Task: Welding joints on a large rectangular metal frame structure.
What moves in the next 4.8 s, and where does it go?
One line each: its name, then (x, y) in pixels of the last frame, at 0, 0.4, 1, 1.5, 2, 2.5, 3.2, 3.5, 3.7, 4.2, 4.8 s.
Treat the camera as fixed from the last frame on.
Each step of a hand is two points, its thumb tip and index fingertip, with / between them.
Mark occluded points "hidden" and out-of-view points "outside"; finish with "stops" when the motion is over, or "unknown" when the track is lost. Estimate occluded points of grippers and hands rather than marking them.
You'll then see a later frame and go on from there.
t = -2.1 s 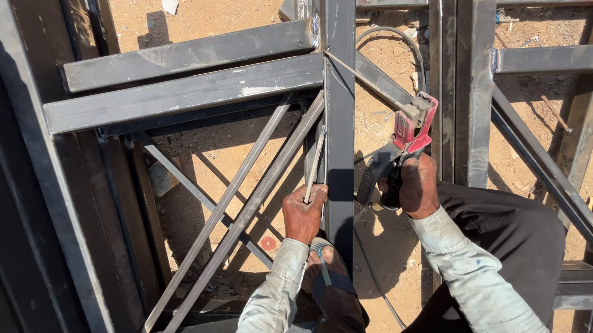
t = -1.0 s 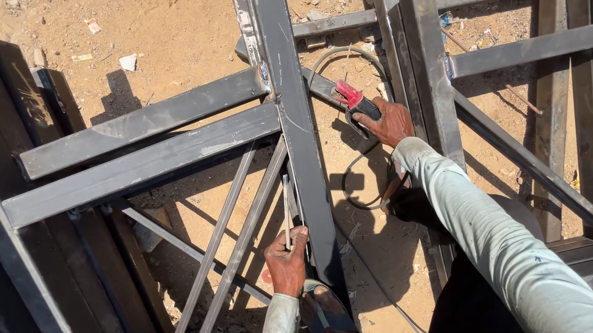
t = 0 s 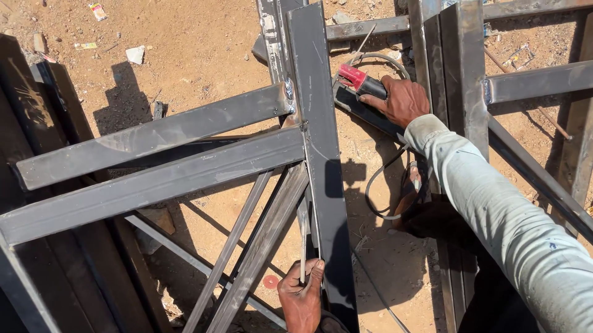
red and black electrode holder: (361, 82) (385, 66) (382, 62) (375, 81) (389, 62) (381, 70) (424, 44) (427, 47) (422, 50) (382, 62) (381, 62)
right hand: (361, 99)/(388, 97) (378, 79)/(386, 87) (375, 80)/(399, 75) (370, 98)/(393, 102) (379, 77)/(394, 84) (372, 86)/(384, 87) (420, 53)/(407, 74) (423, 56)/(408, 76) (416, 59)/(406, 79) (374, 79)/(391, 78) (373, 81)/(387, 82)

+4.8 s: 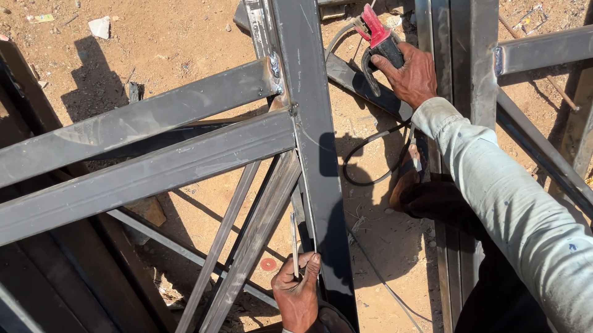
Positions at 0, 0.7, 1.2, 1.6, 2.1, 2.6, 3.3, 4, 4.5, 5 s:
red and black electrode holder: (381, 39) (384, 35) (380, 34) (382, 34) (489, 163) (398, 205) (406, 209) (399, 206) (396, 212) (396, 217)
bunch of spare welding rods: (295, 244) (294, 243) (292, 244) (293, 242) (291, 228) (289, 232) stops
right hand: (371, 60)/(387, 61) (374, 55)/(390, 54) (371, 55)/(387, 55) (373, 54)/(387, 54) (505, 190)/(446, 177) (402, 227)/(383, 218) (407, 232)/(390, 218) (404, 232)/(385, 208) (399, 241)/(382, 224) (398, 246)/(383, 238)

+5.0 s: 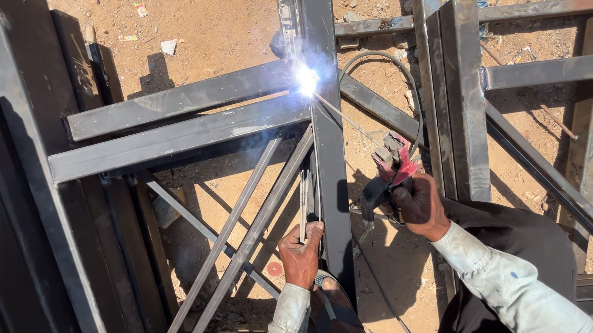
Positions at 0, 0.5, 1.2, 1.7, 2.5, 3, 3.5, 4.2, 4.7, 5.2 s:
right hand: (396, 189)/(386, 198) (391, 190)/(390, 199) (389, 191)/(390, 196) (391, 190)/(390, 195) (389, 189)/(393, 195) (395, 193)/(397, 192) (388, 192)/(394, 199) stops

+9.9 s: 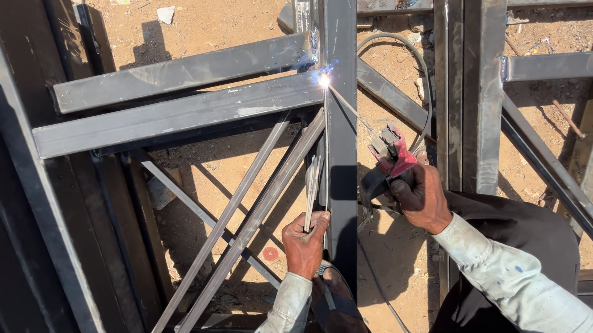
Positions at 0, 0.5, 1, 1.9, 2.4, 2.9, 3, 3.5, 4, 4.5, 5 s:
red and black electrode holder: (395, 164) (394, 163) (392, 162) (389, 162) (387, 162) (388, 161) (404, 171) (390, 163) (389, 161) stops

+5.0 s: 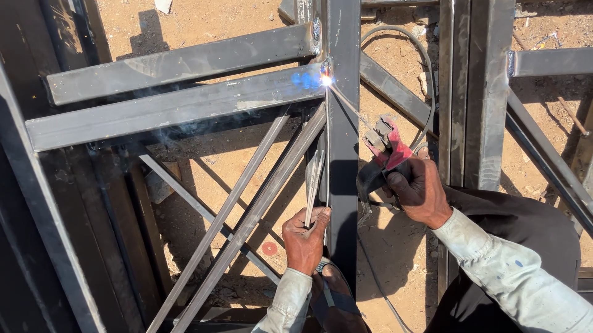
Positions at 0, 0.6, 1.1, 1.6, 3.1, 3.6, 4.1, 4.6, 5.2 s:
red and black electrode holder: (390, 155) (414, 161) (408, 160) (406, 160) (389, 161) stops
right hand: (387, 175)/(392, 184) (414, 185)/(408, 172) (406, 180)/(410, 181) (402, 179)/(389, 168) (387, 180)/(384, 179) (386, 180)/(385, 180) (385, 178)/(386, 184) (386, 180)/(384, 179) (385, 178)/(384, 179)

